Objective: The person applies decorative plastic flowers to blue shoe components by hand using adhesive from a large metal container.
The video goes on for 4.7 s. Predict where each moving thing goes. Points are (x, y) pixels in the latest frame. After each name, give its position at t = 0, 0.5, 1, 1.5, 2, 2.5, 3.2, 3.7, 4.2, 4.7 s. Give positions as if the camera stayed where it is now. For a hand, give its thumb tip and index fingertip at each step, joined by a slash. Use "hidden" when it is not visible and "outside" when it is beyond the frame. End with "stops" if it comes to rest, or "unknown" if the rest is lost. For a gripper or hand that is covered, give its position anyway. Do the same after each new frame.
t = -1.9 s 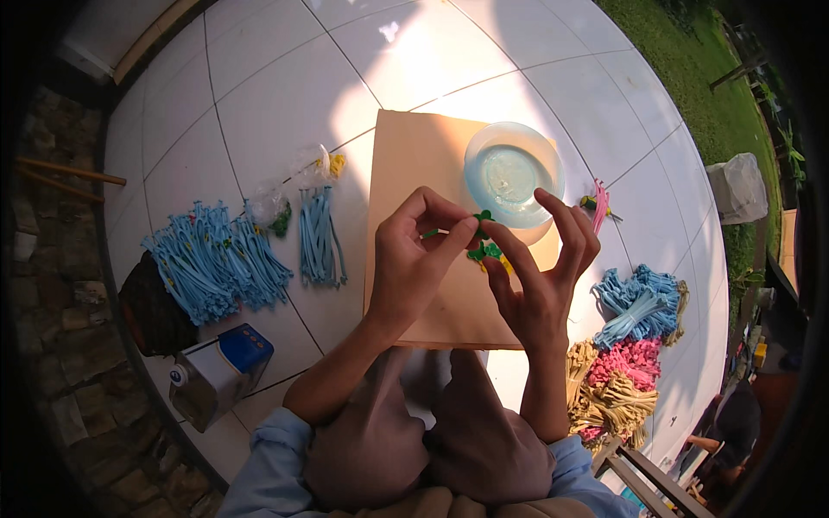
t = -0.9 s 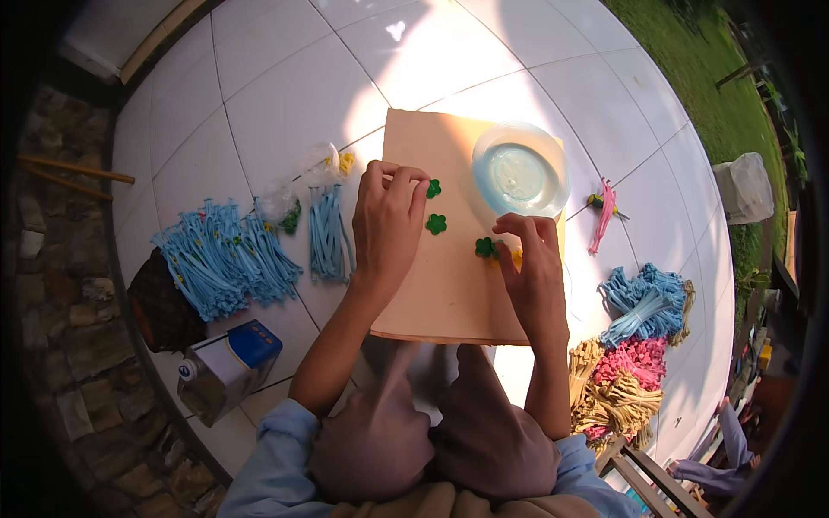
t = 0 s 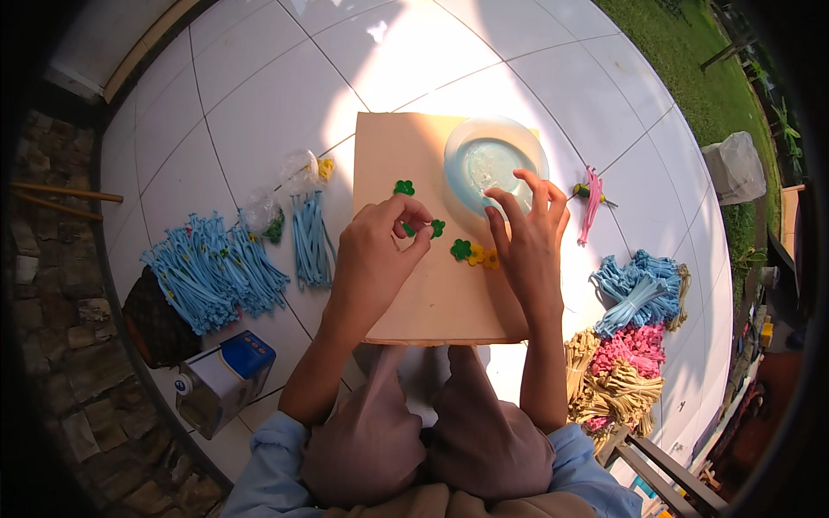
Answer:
green plastic flower: (437, 228) (458, 209) (456, 213) (440, 224) hidden hidden hidden (439, 220) (439, 220) hidden
green plastic flower: (461, 250) (461, 250) (461, 250) (461, 250) (467, 238) (450, 216) (453, 214) (436, 246) (431, 253) (431, 253)
yellow plastic flower: (475, 255) (475, 255) (475, 255) (475, 255) (475, 255) (475, 255) (475, 255) (475, 255) (472, 253) (450, 228)
left hand: (423, 236)/(422, 223) (445, 211)/(439, 206) (443, 215)/(437, 210) (429, 221)/(429, 212) (458, 240)/(457, 227) (443, 220)/(435, 209) (439, 217)/(441, 198) (428, 241)/(430, 229) (463, 252)/(465, 233) (439, 227)/(432, 220)
right hand: (495, 213)/(498, 195) (492, 252)/(476, 221) (494, 248)/(473, 218) (477, 254)/(477, 228) (493, 233)/(508, 209) (495, 215)/(497, 196) (486, 247)/(469, 221) (499, 251)/(500, 229) (483, 255)/(501, 239) (486, 222)/(502, 192)

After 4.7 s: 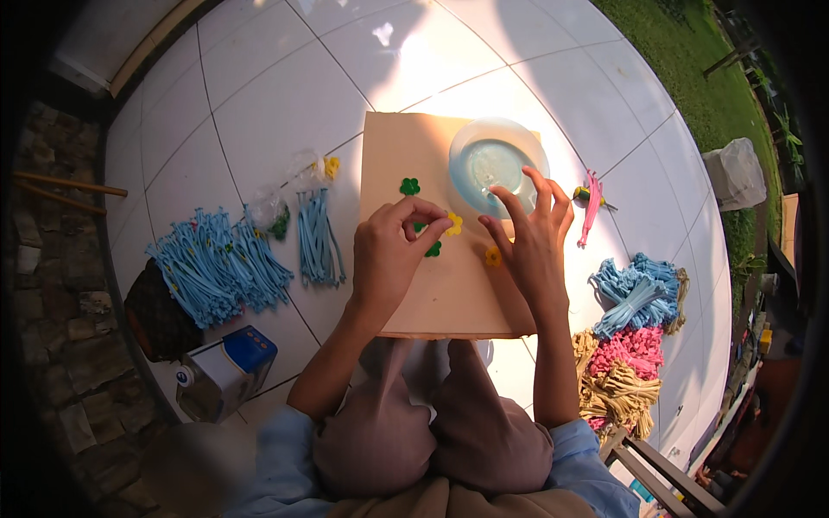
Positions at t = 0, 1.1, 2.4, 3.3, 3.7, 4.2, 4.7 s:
yellow plastic flower: (453, 224) (462, 227) (462, 249) stops
yellow plastic flower: (492, 256) (492, 256) (458, 217) (466, 220) (465, 228) stops
yellow plastic flower: hidden hidden hidden hidden (508, 249) (499, 250) (460, 221)
left hand: (442, 225)/(436, 217) (449, 225)/(448, 215) (446, 220)/(443, 211) (452, 220)/(451, 208) (458, 225)/(458, 217) (488, 257)/(484, 247) (445, 225)/(441, 217)
right hand: (487, 221)/(503, 192) (508, 252)/(509, 223) (491, 219)/(500, 195) (486, 252)/(485, 224) (513, 260)/(517, 235) (505, 247)/(523, 227) (499, 215)/(498, 197)

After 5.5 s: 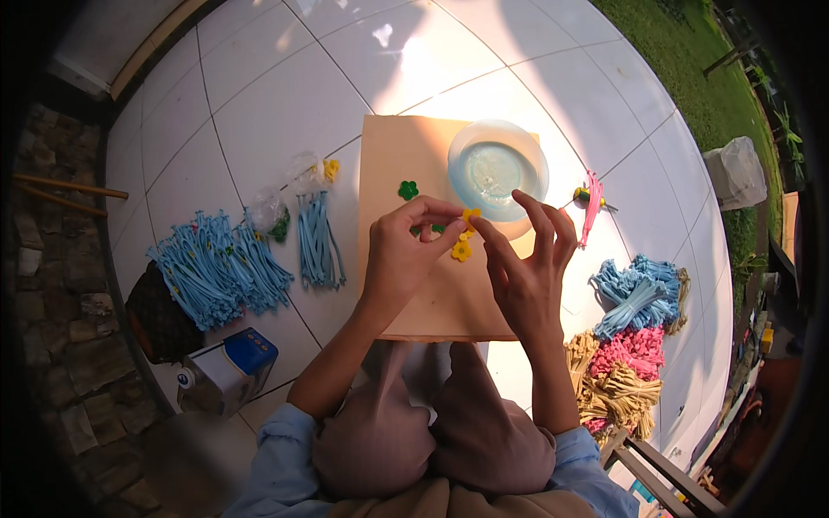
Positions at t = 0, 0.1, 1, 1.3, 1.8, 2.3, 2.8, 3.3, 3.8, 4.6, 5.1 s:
yellow plastic flower: (471, 218) (473, 219) (487, 252) stops
yellow plastic flower: hidden hidden (510, 250) (470, 220) (468, 220) (468, 217) (488, 232) stops
left hand: (460, 227)/(455, 216) (461, 229)/(457, 216) (496, 256)/(497, 238) (457, 225)/(453, 216) (449, 220)/(450, 210) (457, 218)/(455, 208) (473, 228)/(470, 220) (481, 233)/(480, 228) (288, 313)/(288, 311) (289, 289)/(291, 283) (320, 257)/(322, 246)
right hand: (499, 252)/(483, 222) (503, 254)/(487, 225) (523, 253)/(534, 229) (526, 220)/(506, 198) (525, 231)/(502, 203) (507, 245)/(480, 223) (533, 232)/(536, 214) (538, 246)/(537, 233) (551, 318)/(573, 286) (314, 248)/(317, 223) (329, 257)/(346, 234)

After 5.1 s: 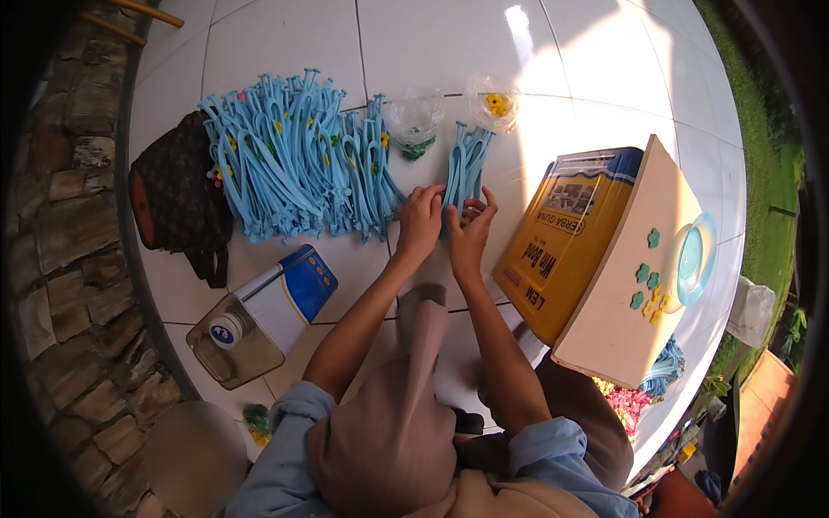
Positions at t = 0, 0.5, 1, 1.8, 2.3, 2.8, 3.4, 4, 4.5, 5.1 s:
blue sandal strap: hidden hidden hidden (446, 184) (522, 190) (684, 492) (671, 471) (656, 463) (659, 438) (597, 294)
small bundle of blue sandal straps: (464, 175) (472, 186) (481, 182) (471, 198) (477, 231) stops
left hand: (438, 198)/(443, 186) (441, 198)/(438, 181) (460, 198)/(462, 193) (455, 194)/(450, 192) (571, 259)/(608, 195) unknown
right hand: (453, 206)/(483, 189) (461, 206)/(507, 193) (465, 199)/(509, 182) (470, 216)/(496, 191) (570, 313)/(625, 249) unknown

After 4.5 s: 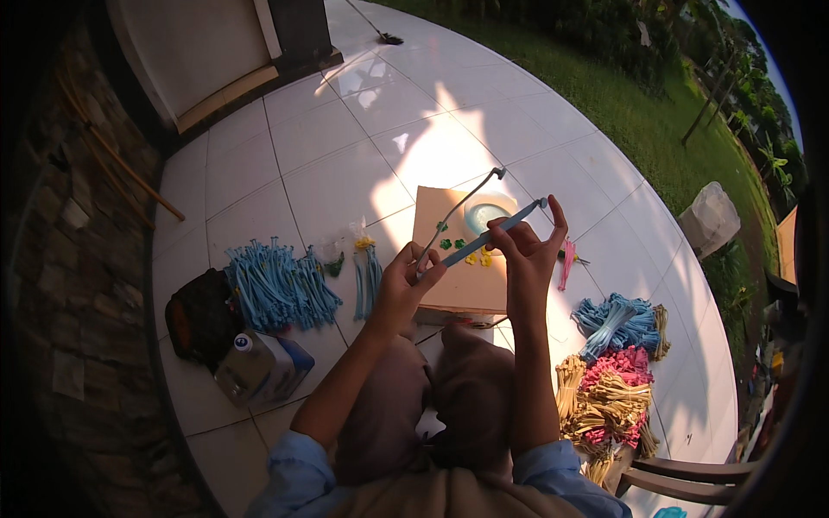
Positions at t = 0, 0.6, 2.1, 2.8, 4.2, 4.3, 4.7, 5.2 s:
yellow plastic flower: (471, 259) (471, 259) (496, 270) (465, 267) (437, 256) (429, 254) (303, 237) (321, 273)
blue sandal strap: (438, 262) (403, 261) (442, 267) (446, 276) (417, 269) (409, 263) (291, 246) (321, 282)
left hand: (443, 268)/(421, 269) (416, 253)/(405, 261) (456, 271)/(444, 273) (450, 287)/(439, 288) (426, 272)/(411, 277) (418, 268)/(403, 272) (237, 238)/(274, 222) (306, 292)/(307, 290)
right hand: (499, 229)/(542, 199) (478, 274)/(497, 240) (502, 273)/(533, 235) (475, 274)/(505, 249) (496, 237)/(532, 198) (454, 244)/(441, 192) (317, 244)/(314, 209) (320, 309)/(330, 291)

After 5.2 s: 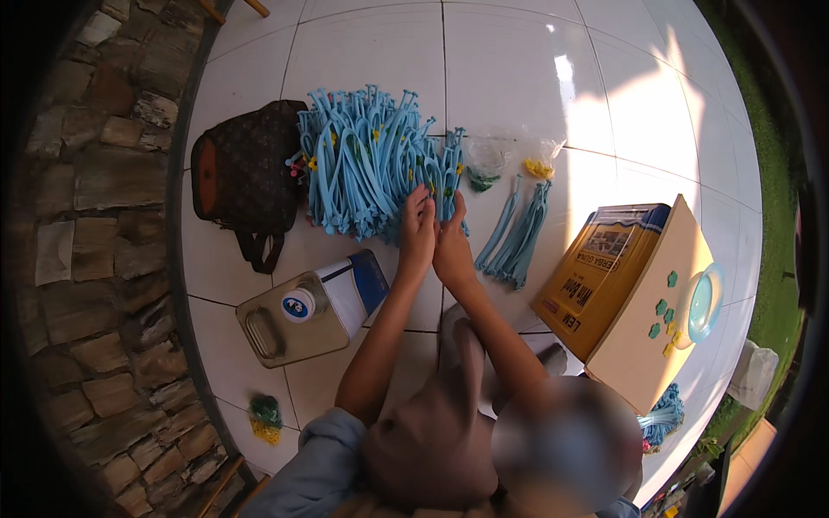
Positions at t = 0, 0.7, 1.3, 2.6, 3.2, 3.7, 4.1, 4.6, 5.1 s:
green plastic flower: (654, 330) (654, 330) (654, 330) (654, 330) (654, 330) (654, 330) (654, 330) (673, 335) (694, 340)
blue sandal strap: (500, 227) (505, 216) (675, 429) (693, 450) (659, 513) (668, 467) (673, 357) (681, 382) (686, 413)
left hand: (428, 198)/(426, 185) (496, 228)/(501, 211) (653, 410)/(701, 396) (708, 423)/(710, 417) (657, 512)/outside (672, 440)/(648, 445) (689, 323)/(685, 345) (695, 360)/(680, 380) (711, 404)/(687, 404)
right hand: (434, 225)/(458, 201) (507, 231)/(538, 209) (666, 431)/(755, 361) (698, 463)/(737, 442) unknown

